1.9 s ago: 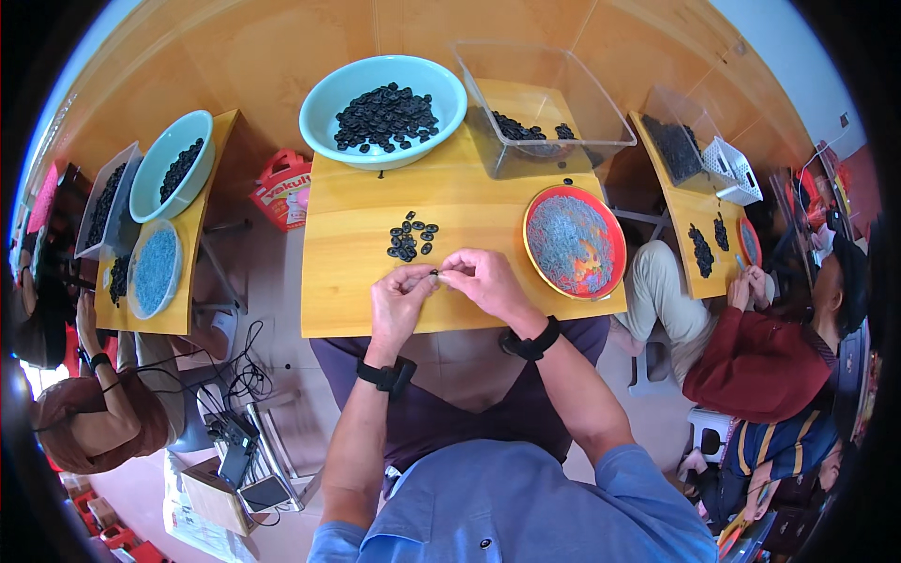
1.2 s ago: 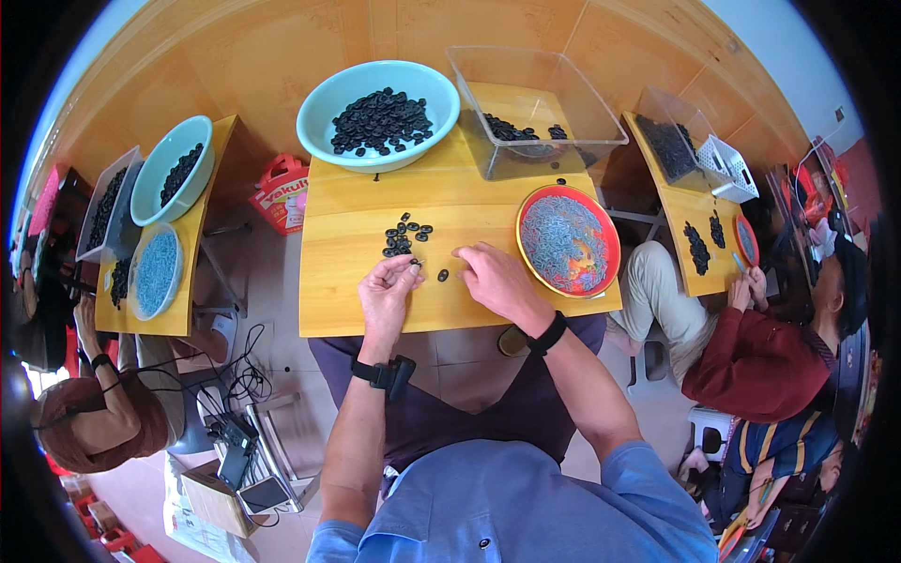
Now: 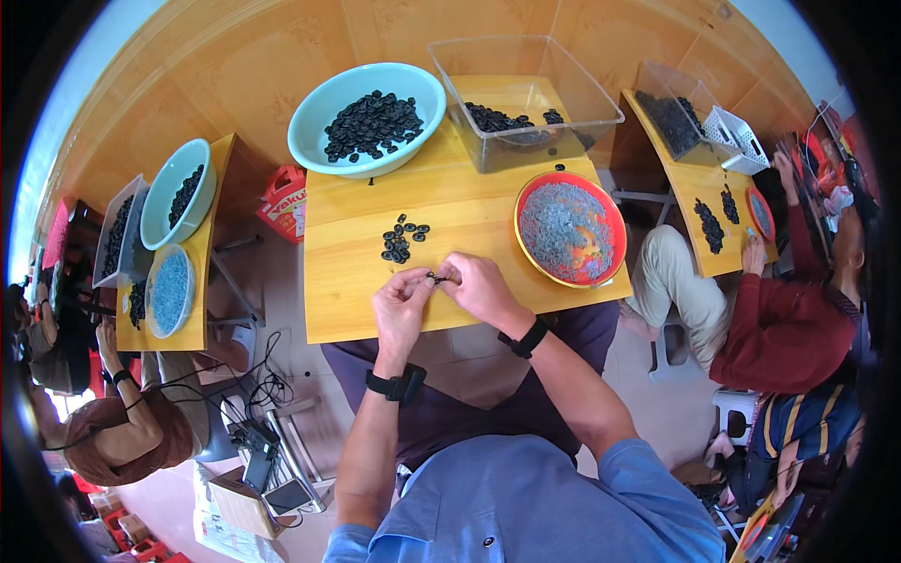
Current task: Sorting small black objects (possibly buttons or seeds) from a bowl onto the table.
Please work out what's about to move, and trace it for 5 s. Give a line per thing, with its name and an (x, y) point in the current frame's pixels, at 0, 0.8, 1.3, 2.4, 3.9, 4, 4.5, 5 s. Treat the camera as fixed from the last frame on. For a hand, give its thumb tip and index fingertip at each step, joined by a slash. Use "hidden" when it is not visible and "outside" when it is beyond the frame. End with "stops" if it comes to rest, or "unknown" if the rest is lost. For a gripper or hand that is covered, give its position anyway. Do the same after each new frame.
small black plastic insert: (429, 276) (438, 272) (433, 273) (441, 273) (446, 286) (449, 286) (447, 291) (464, 282)
black oval plastic shell: (439, 280) (449, 271) (449, 274) (448, 272) (449, 289) (452, 289) (451, 292) (466, 283)
left hand: (428, 281)/(426, 272) (437, 276)/(434, 268) (434, 277)/(431, 268) (439, 278)/(437, 272) (454, 295)/(448, 277) (455, 298)/(448, 279) (457, 298)/(442, 288) (456, 294)/(450, 278)
right hand: (446, 282)/(448, 273) (454, 274)/(449, 266) (457, 272)/(448, 267) (456, 273)/(448, 266) (454, 278)/(457, 272) (457, 281)/(458, 275) (450, 285)/(454, 280) (465, 276)/(464, 272)

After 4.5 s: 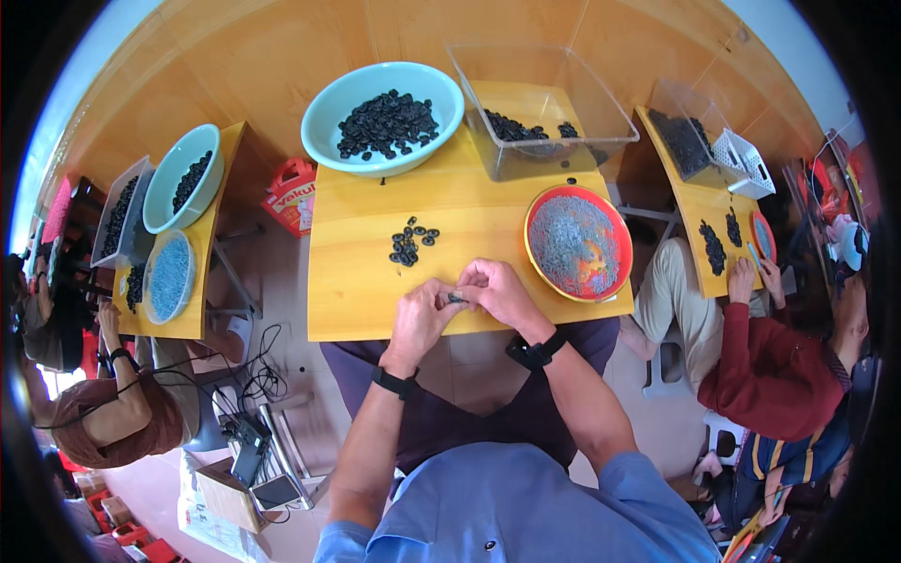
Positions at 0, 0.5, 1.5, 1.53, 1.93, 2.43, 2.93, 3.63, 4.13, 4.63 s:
small black plastic insert: (453, 297) (471, 289) hidden hidden hidden hidden hidden hidden hidden hidden
black oval plastic shell: (458, 298) (474, 290) hidden hidden hidden hidden hidden hidden hidden hidden
left hand: (463, 305)/(449, 294) (463, 301)/(457, 284) (444, 284)/(443, 281) (444, 284)/(443, 281) (433, 280)/(434, 273) (427, 277)/(427, 273) (432, 284)/(433, 275) (431, 283)/(432, 275) unknown
right hand: (457, 291)/(462, 286) (473, 284)/(471, 279) (445, 250)/(443, 252) (446, 249)/(444, 250) (443, 258)/(441, 255) (443, 282)/(439, 276) (578, 262)/(574, 263) (586, 275)/(585, 277) stops

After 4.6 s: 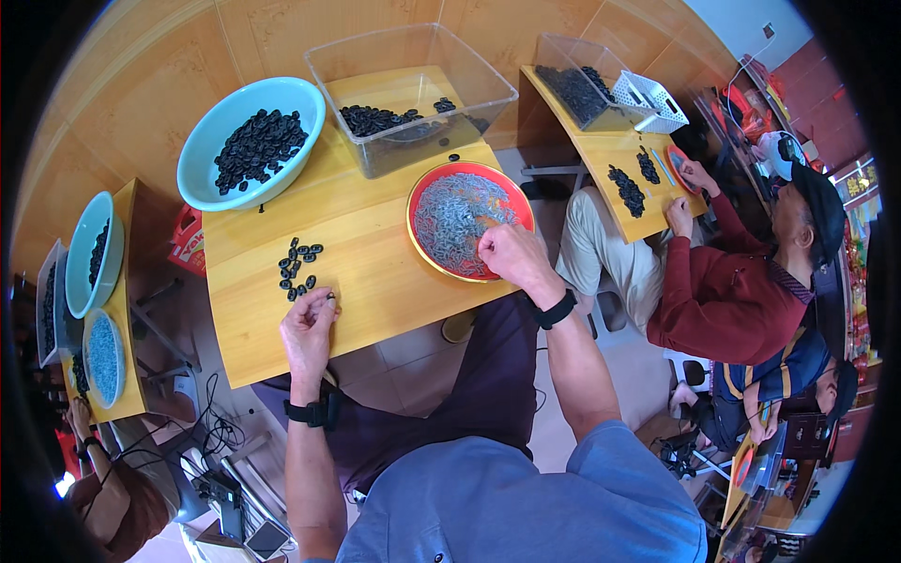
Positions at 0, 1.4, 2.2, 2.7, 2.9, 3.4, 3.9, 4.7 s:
small black plastic insert: (331, 296) (341, 297) (343, 296) (343, 295) (343, 295) (295, 287) (307, 286) (340, 287)
black oval plastic shell: hidden (312, 281) (312, 281) (312, 281) (312, 281) (312, 283) (351, 292) (357, 297)
left hand: (330, 301)/(329, 291) (340, 303)/(339, 292) (341, 303)/(341, 293) (340, 302)/(340, 293) (341, 302)/(340, 294) (298, 293)/(291, 283) (309, 291)/(304, 282) (340, 294)/(337, 282)
right hand: (491, 252)/(487, 257) (357, 296)/(359, 291) (354, 297)/(351, 294) (353, 294)/(351, 292) (351, 294)/(350, 293) (351, 294)/(324, 274) (370, 295)/(354, 283) (361, 290)/(358, 284)

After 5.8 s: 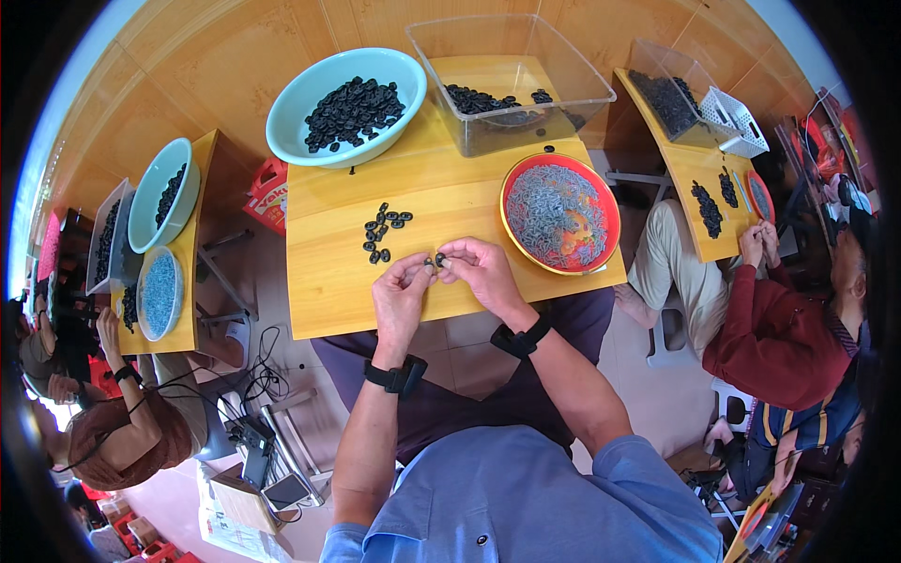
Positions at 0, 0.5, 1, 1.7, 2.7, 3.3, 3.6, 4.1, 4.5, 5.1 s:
left hand: (428, 266)/(428, 256) (431, 265)/(429, 260) (430, 264)/(430, 260) (440, 272)/(434, 256) (448, 281)/(438, 270) (430, 272)/(435, 261) (424, 275)/(433, 266) (398, 263)/(403, 257) (396, 263)/(400, 258) (405, 260)/(401, 249)
right hand: (447, 260)/(440, 253) (449, 261)/(440, 255) (448, 260)/(442, 256) (445, 259)/(443, 256) (445, 271)/(448, 266) (403, 194)/(389, 174) (408, 240)/(383, 223) (442, 230)/(428, 218) (429, 231)/(426, 227) (412, 244)/(414, 244)

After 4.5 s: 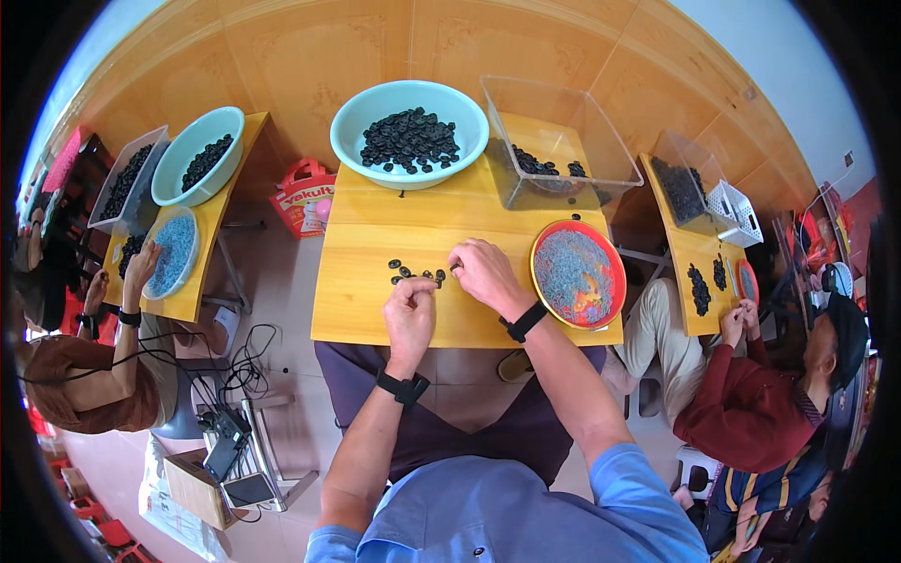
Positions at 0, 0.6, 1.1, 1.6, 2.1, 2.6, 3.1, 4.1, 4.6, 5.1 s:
small black plastic insert: hidden (437, 272) (436, 292) (443, 293) stops
left hand: (425, 289)/(431, 285) (434, 288)/(432, 277) (431, 297)/(432, 288) (437, 298)/(439, 290) stops
right hand: (460, 266)/(458, 263) (446, 274)/(447, 275) (485, 290)/(487, 288) (595, 304)/(595, 305) (586, 306)/(587, 307) (469, 297)/(472, 295) (465, 296)/(467, 294) (463, 297)/(464, 295) (461, 302)/(460, 297) (459, 297)/(457, 295)

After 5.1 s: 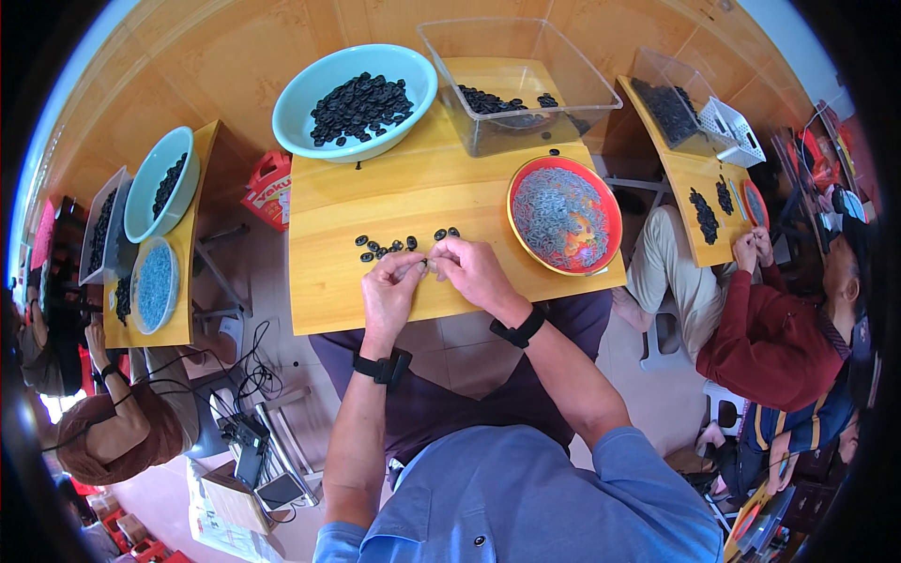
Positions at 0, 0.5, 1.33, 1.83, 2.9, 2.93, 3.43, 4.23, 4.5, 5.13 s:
black oval plastic shell: (453, 232) (453, 232) (453, 232) (466, 251) (453, 269) (453, 269) (459, 261) (449, 263) stops
left hand: (420, 266)/(419, 257) (419, 264)/(418, 254) (422, 261)/(420, 253) (426, 261)/(424, 256) (435, 271)/(435, 264) stops
right hand: (436, 262)/(435, 260) (437, 258)/(435, 259) (478, 229)/(474, 221) (470, 252)/(469, 241) (455, 276)/(457, 265) (455, 276)/(457, 264) (463, 264)/(453, 252) (458, 266)/(448, 255) stops

